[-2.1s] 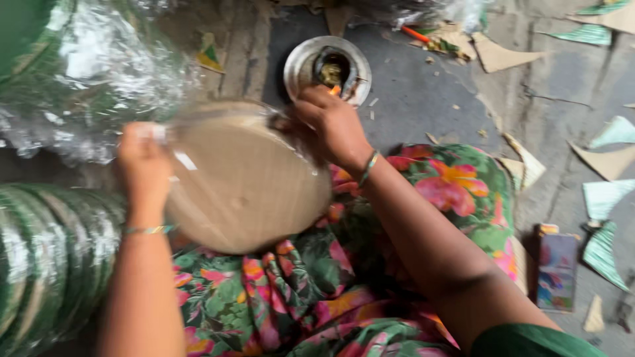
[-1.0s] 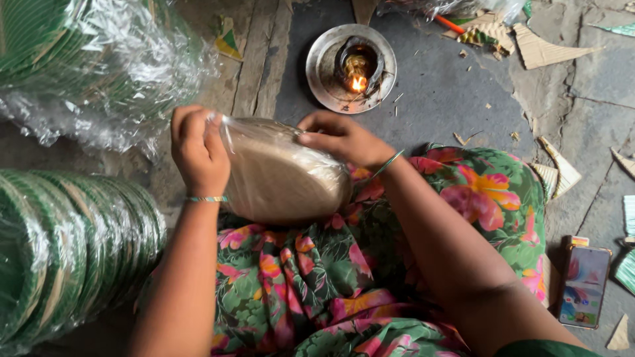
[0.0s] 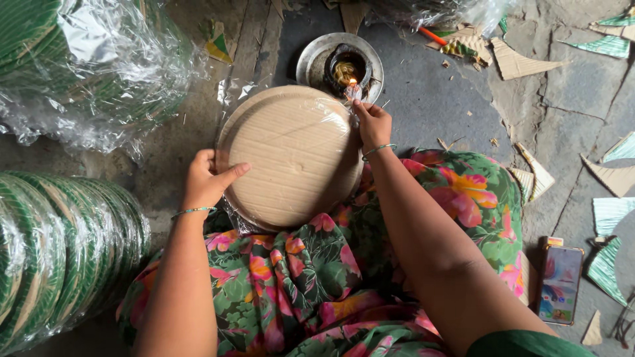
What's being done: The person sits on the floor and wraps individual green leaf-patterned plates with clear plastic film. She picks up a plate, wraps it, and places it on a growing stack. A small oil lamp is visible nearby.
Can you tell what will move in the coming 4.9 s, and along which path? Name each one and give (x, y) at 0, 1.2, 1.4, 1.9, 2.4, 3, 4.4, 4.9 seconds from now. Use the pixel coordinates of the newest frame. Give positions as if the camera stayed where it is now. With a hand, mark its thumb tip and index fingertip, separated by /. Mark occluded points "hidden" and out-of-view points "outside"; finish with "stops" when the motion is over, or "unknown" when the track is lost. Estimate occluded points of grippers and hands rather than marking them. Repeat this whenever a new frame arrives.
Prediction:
plastic-wrapped green leaf plate pack: (291, 157) outside stops
plastic-wrapped green leaf plate pack: (30, 25) (239, 139) (240, 140) (240, 142) (233, 210) (250, 173) (258, 187) (294, 160)
left hand: (244, 166)/(225, 154) (220, 191)/(203, 153) (202, 192)/(179, 163) (209, 196)/(201, 199) (115, 225)/(114, 219) (167, 133)/(167, 136) (259, 119)/(259, 116) (244, 156)/(229, 163)
right hand: (353, 94)/(351, 101) (294, 153)/(307, 139) (299, 196)/(309, 190) (312, 170)/(318, 164) (371, 149)/(354, 141) (314, 118)/(317, 115) (279, 135)/(280, 134) (344, 99)/(344, 106)

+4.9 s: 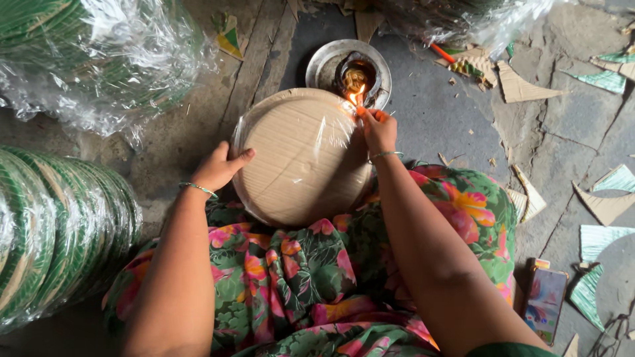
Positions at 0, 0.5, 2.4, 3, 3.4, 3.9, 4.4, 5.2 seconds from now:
plastic-wrapped green leaf plate pack: (303, 159) (214, 164) outside stops
plastic-wrapped green leaf plate pack: (25, 15) hidden (164, 101) (250, 143) (256, 140) (247, 132) (311, 125) (293, 162)
left hand: (249, 149)/(232, 155) (209, 179)/(148, 129) outside (188, 214)/(186, 212) (234, 164)/(210, 172) (208, 161)/(215, 167) (97, 48)/(94, 35) (251, 96)/(244, 99)
right hand: (357, 102)/(356, 108) (341, 144)/(343, 137) (331, 105)/(301, 98) (336, 156)/(341, 161) (295, 168)/(323, 148) (328, 132)/(323, 133) (323, 34)/(312, 37) (350, 112)/(347, 107)

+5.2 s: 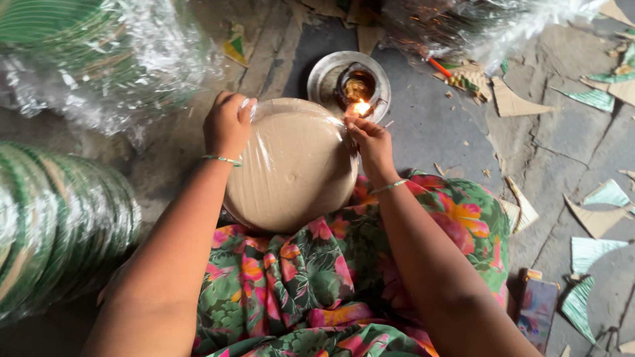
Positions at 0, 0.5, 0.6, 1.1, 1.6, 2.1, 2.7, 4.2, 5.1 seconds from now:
plastic-wrapped green leaf plate pack: (290, 166) (288, 167) (280, 164) (258, 196) (279, 181) (295, 166) (265, 171) outside outside
plastic-wrapped green leaf plate pack: (40, 15) (40, 15) (40, 15) (40, 15) (40, 15) (40, 15) (40, 15) (318, 161) (303, 165)
left hand: (252, 102)/(245, 104) (253, 101)/(245, 101) (239, 97)/(230, 98) (200, 133)/(200, 136) (170, 130)/(198, 145) (247, 165)/(234, 159) (209, 170)/(201, 140) (120, 90)/(128, 93) (241, 126)/(238, 129)
right hand: (347, 120)/(344, 115) (351, 118)/(360, 118) (344, 122)/(351, 116) (233, 163)/(235, 141) (301, 117)/(304, 121) (356, 109)/(354, 116) (324, 155)/(330, 147) (374, 64)/(362, 70) (359, 115)/(370, 115)

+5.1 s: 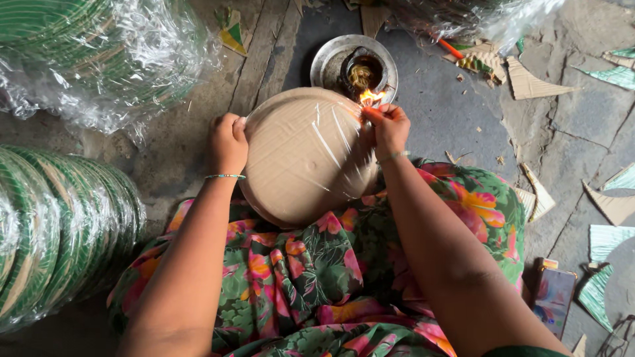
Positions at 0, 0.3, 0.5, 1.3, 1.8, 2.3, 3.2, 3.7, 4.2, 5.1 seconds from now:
plastic-wrapped green leaf plate pack: (308, 157) (280, 156) (270, 162) (307, 155) (242, 159) outside outside stops
plastic-wrapped green leaf plate pack: (35, 15) (35, 15) (35, 15) (35, 15) hidden hidden hidden (155, 77) (228, 108) (254, 112)
left hand: (242, 118)/(239, 121) (202, 109)/(200, 111) (190, 96)/(191, 99) (259, 158)/(239, 145) (205, 165)/(160, 121) outside unknown
right hand: (364, 102)/(376, 102) (344, 117)/(351, 107) (324, 147)/(320, 133) (363, 99)/(364, 104) (347, 132)/(333, 118) (316, 143)/(310, 136) (335, 139)/(331, 134) (306, 105)/(301, 54) (333, 127)/(336, 127) (323, 133)/(321, 138)

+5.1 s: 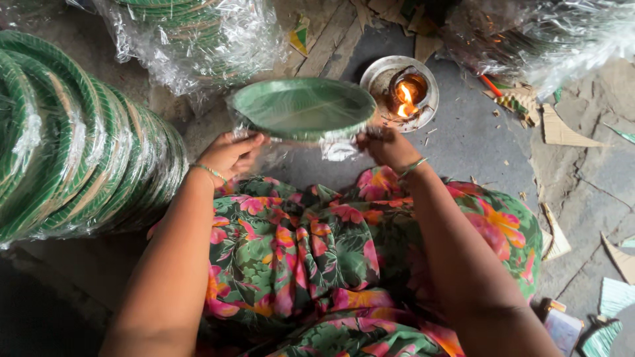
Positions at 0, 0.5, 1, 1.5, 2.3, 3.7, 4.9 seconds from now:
plastic-wrapped green leaf plate pack: (303, 109) (381, 221) (305, 133) (343, 159) (312, 170) (305, 148) (58, 147)
plastic-wrapped green leaf plate pack: outside outside outside outside outside outside (308, 134)
left hand: (259, 139)/(263, 145) (185, 120)/(171, 117) (244, 72)/(245, 64) (325, 93)/(320, 92) (277, 106)/(276, 106) (256, 133)/(250, 124) (259, 173)/(255, 172)
right hand: (361, 140)/(358, 144) (509, 74)/(504, 64) (379, 115)/(376, 114) (405, 123)/(405, 119) (330, 135)/(330, 128) (381, 133)/(383, 133) (363, 172)/(367, 173)

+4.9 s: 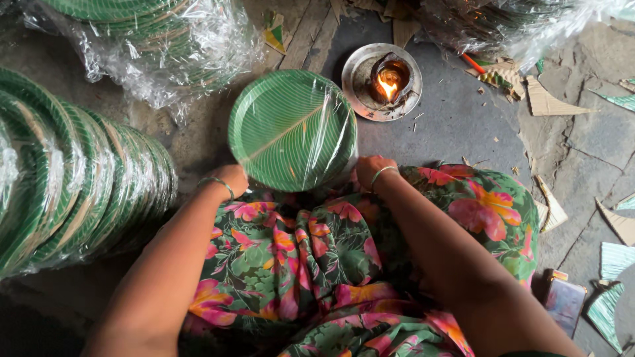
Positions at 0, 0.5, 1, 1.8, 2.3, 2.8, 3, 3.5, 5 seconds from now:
plastic-wrapped green leaf plate pack: (293, 131) (302, 8) (302, 147) (301, 154) (304, 168) (331, 153) (330, 152) (283, 123) outside
left hand: (248, 176)/(245, 176) (183, 47)/(187, 52) (242, 96)/(239, 100) (243, 85)/(242, 86) (320, 88)/(317, 87) (270, 120)/(272, 139) (283, 146)/(265, 147) (249, 140)/(213, 94) unknown
right hand: (352, 163)/(357, 164) (385, 53)/(380, 55) (362, 102)/(363, 107) (350, 130)/(349, 122) (330, 118)/(331, 112) (385, 101)/(383, 108) (387, 104)/(387, 110) (370, 121)/(361, 102) (347, 150)/(340, 142)

